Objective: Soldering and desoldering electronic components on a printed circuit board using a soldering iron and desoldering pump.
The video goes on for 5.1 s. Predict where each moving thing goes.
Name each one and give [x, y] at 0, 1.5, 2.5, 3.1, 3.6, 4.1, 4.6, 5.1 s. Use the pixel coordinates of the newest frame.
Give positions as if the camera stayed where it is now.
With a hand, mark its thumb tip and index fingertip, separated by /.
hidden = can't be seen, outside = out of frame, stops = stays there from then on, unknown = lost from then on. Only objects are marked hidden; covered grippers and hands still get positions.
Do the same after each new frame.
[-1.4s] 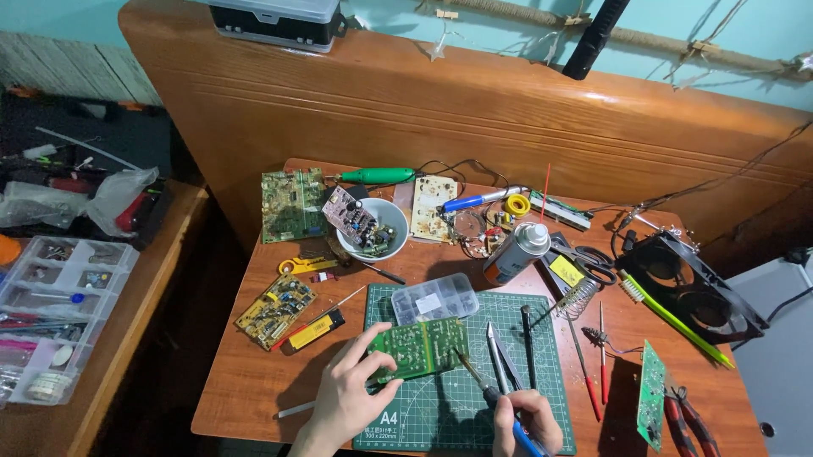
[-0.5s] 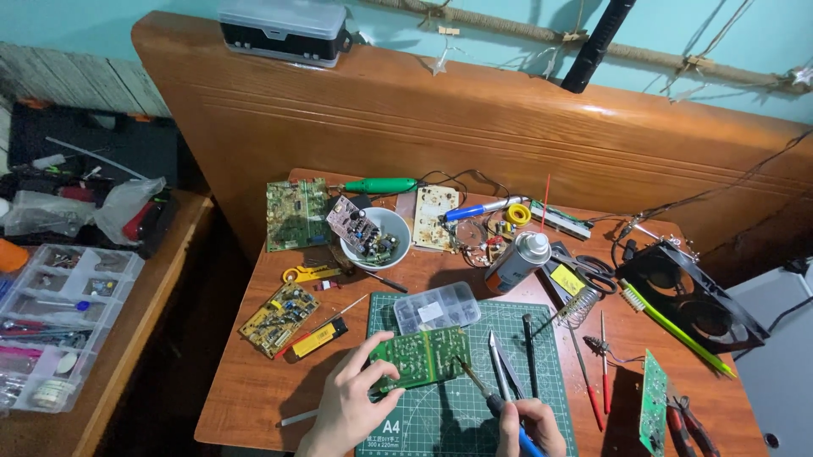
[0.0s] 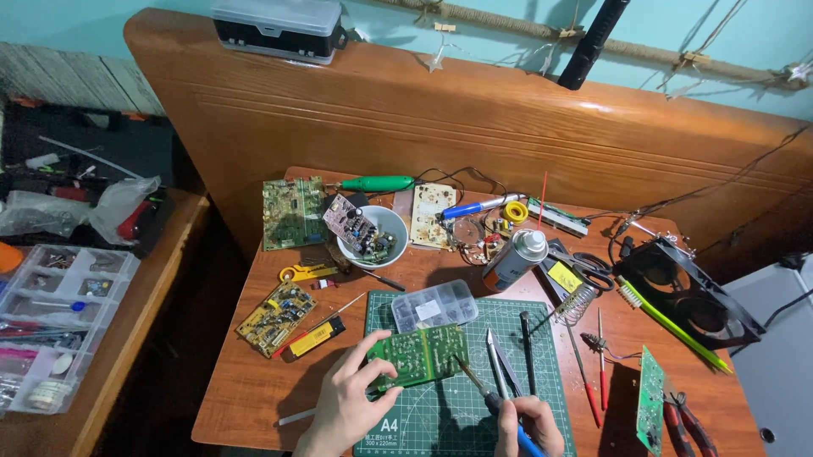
soldering iron with blue and gray handle: [495, 404] [493, 385] [493, 399] [496, 414] [499, 421] [498, 410] [490, 416] [490, 418]
left hand: [398, 388]/[388, 383] [414, 387]/[407, 339] [404, 385]/[402, 334] [404, 388]/[398, 331] [401, 384]/[399, 333] [401, 384]/[399, 330] [403, 385]/[401, 333] [402, 385]/[403, 336]
right hand: [508, 400]/[506, 413] [495, 392]/[500, 396] [501, 400]/[507, 407] [512, 414]/[513, 429] [512, 421]/[514, 438] [506, 413]/[511, 420] [492, 416]/[497, 422] [493, 418]/[498, 425]

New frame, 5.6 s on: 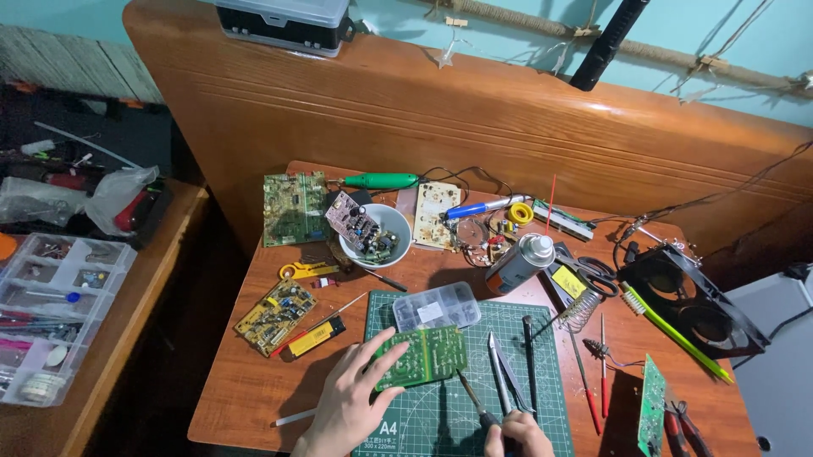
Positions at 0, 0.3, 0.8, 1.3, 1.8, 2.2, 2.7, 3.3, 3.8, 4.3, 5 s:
right hand: [493, 424]/[500, 430] [501, 425]/[504, 435] [506, 423]/[507, 429] [498, 424]/[501, 428] [508, 422]/[509, 433] [515, 418]/[510, 428] [520, 411]/[516, 425] [520, 409]/[516, 430] [523, 411]/[519, 431] [516, 417]/[512, 438] [513, 431]/[524, 455]

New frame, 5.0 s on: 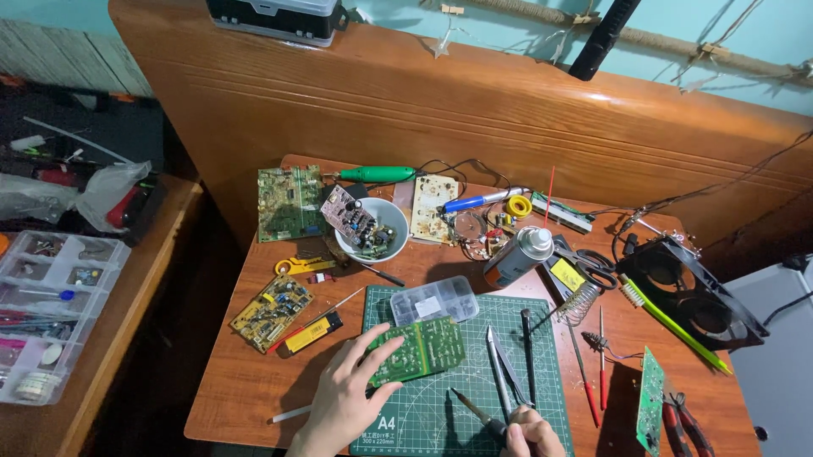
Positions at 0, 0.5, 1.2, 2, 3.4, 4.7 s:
soldering iron with blue and gray handle: [498, 429] [500, 426] [492, 414] [488, 414] [483, 415] [489, 411]
left hand: [399, 383]/[401, 338] [399, 384]/[402, 340] [403, 390]/[406, 345] [403, 391]/[404, 341] [403, 390]/[406, 350] [403, 390]/[408, 353]
right hand: [512, 425]/[523, 448] [519, 423]/[520, 444] [508, 411]/[501, 423] [502, 410]/[497, 420] [493, 414]/[490, 423] [502, 412]/[501, 415]

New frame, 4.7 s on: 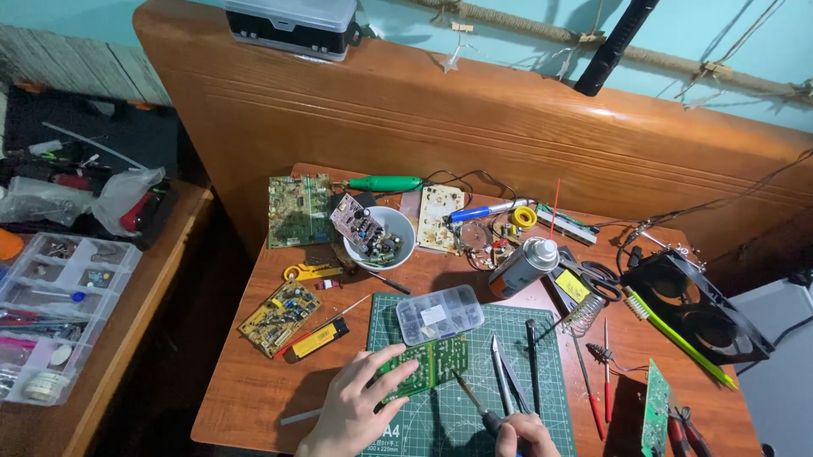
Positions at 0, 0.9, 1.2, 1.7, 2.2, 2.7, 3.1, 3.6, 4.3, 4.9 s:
soldering iron with blue and gray handle: [493, 421] [491, 422] [490, 420] [503, 440] [507, 431] [492, 420] stops
left hand: [407, 399]/[414, 361] [410, 400]/[412, 358] [409, 398]/[408, 350] [407, 396]/[404, 344] [409, 397]/[401, 342] [410, 399]/[400, 340] [411, 400]/[398, 340] [411, 400]/[398, 338] [409, 400]/[398, 340] [410, 400]/[405, 347]
right hand: [506, 422]/[505, 426] [502, 422]/[499, 425] [500, 419]/[497, 427] [523, 434]/[517, 451] [532, 438]/[524, 439] [504, 420]/[501, 426] [510, 424]/[505, 427] [510, 419]/[505, 428] [513, 418]/[506, 428] [509, 413]/[504, 424]

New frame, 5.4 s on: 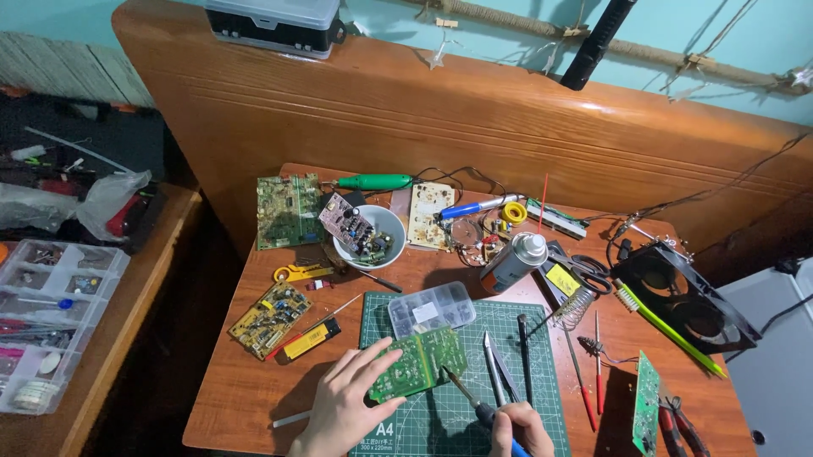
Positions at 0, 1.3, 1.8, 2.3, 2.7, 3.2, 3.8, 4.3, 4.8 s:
left hand: [404, 398]/[399, 349] [404, 399]/[401, 348] [405, 399]/[401, 349] [407, 401]/[400, 345] [407, 402]/[401, 350] [401, 397]/[409, 372] [402, 397]/[402, 352] stops

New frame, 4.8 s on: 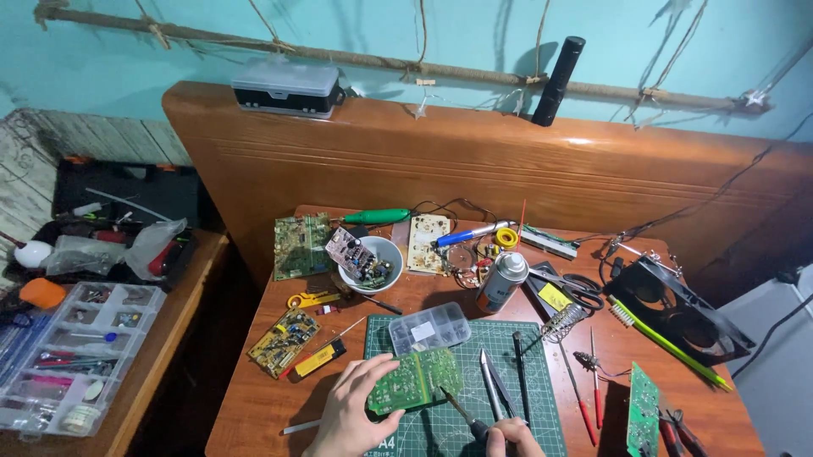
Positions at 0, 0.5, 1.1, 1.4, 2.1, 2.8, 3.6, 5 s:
green printed circuit board: [414, 381] [419, 388] [408, 402] [407, 404] [402, 394] [405, 399] stops
soldering iron with blue and gray handle: [481, 430] [481, 433] [481, 443] [485, 444] [511, 439] [501, 447] [470, 437] [469, 437]
left hand: [401, 412]/[397, 361] [401, 419]/[408, 371] [389, 428]/[395, 388] [386, 434]/[395, 390] [381, 426]/[388, 379] [384, 431]/[390, 385] [385, 435]/[371, 425] [386, 436]/[389, 388]
right hand: [494, 427]/[489, 437] [500, 425]/[492, 440] [503, 438]/[494, 446] [510, 437]/[499, 446] [535, 433]/[522, 450] [524, 448]/[515, 455] [485, 432]/[479, 441] [489, 433]/[481, 438]

